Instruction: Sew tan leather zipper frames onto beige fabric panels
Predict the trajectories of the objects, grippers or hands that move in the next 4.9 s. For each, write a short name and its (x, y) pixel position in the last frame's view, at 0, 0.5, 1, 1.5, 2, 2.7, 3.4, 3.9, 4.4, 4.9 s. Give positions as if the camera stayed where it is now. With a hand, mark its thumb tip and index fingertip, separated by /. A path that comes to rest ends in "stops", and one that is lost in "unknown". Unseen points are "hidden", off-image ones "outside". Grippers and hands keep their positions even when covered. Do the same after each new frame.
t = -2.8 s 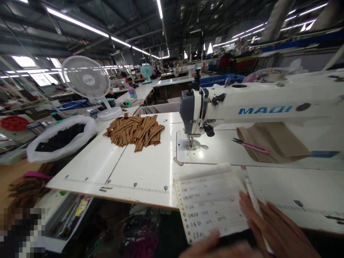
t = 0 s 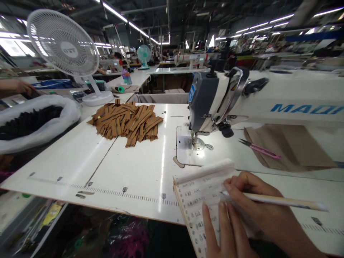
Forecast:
small lined notepad: (214, 206) (212, 208) (211, 207) (212, 207) (213, 206) (212, 200) (209, 198) (205, 195) (206, 196) (203, 194)
cream pen: (275, 200) (269, 197) (266, 198) (271, 194) (276, 192) (272, 195) (272, 191) (264, 188) (265, 189) (248, 175)
left hand: (235, 233)/(231, 214) (245, 231)/(241, 217) (247, 224)/(234, 210) (244, 228)/(234, 211) (241, 228)/(231, 208) (238, 232)/(227, 214) (235, 233)/(223, 215) (230, 229)/(220, 211) (230, 228)/(221, 208) (225, 230)/(217, 213)
right hand: (226, 182)/(237, 193) (223, 184)/(234, 197) (221, 184)/(233, 196) (225, 182)/(239, 195) (231, 181)/(242, 191) (229, 184)/(239, 195) (235, 192)/(234, 191) (231, 192)/(234, 193) (234, 192)/(236, 195) (219, 173)/(228, 184)

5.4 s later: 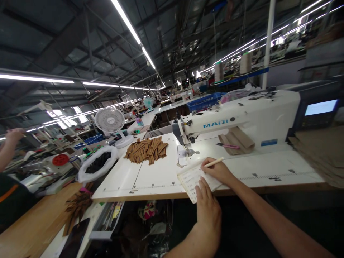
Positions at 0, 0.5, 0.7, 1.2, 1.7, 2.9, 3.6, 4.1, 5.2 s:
small lined notepad: (198, 179) (199, 179) (199, 180) (200, 180) (203, 184) (206, 187) (203, 183) stops
left hand: (215, 196)/(209, 189) (215, 197)/(209, 189) (216, 197)/(210, 189) (216, 197)/(211, 190) (219, 199)/(212, 190) (220, 201)/(216, 192) (213, 196)/(213, 187) (219, 198)/(212, 185) (217, 195)/(212, 182)

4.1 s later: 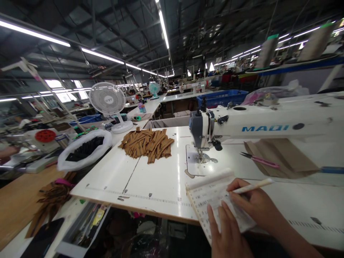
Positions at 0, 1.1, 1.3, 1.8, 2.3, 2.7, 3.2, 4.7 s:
left hand: (239, 231)/(230, 210) (240, 229)/(233, 207) (239, 229)/(232, 208) (236, 231)/(231, 210) (243, 232)/(235, 214) (237, 231)/(230, 211) (241, 237)/(232, 218) (239, 235)/(231, 214)

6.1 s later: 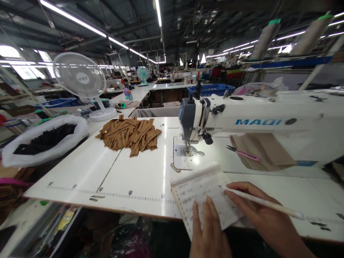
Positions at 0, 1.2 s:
cream pen: (262, 202) (262, 217)
right hand: (229, 192)/(228, 190) (231, 203)/(228, 199)

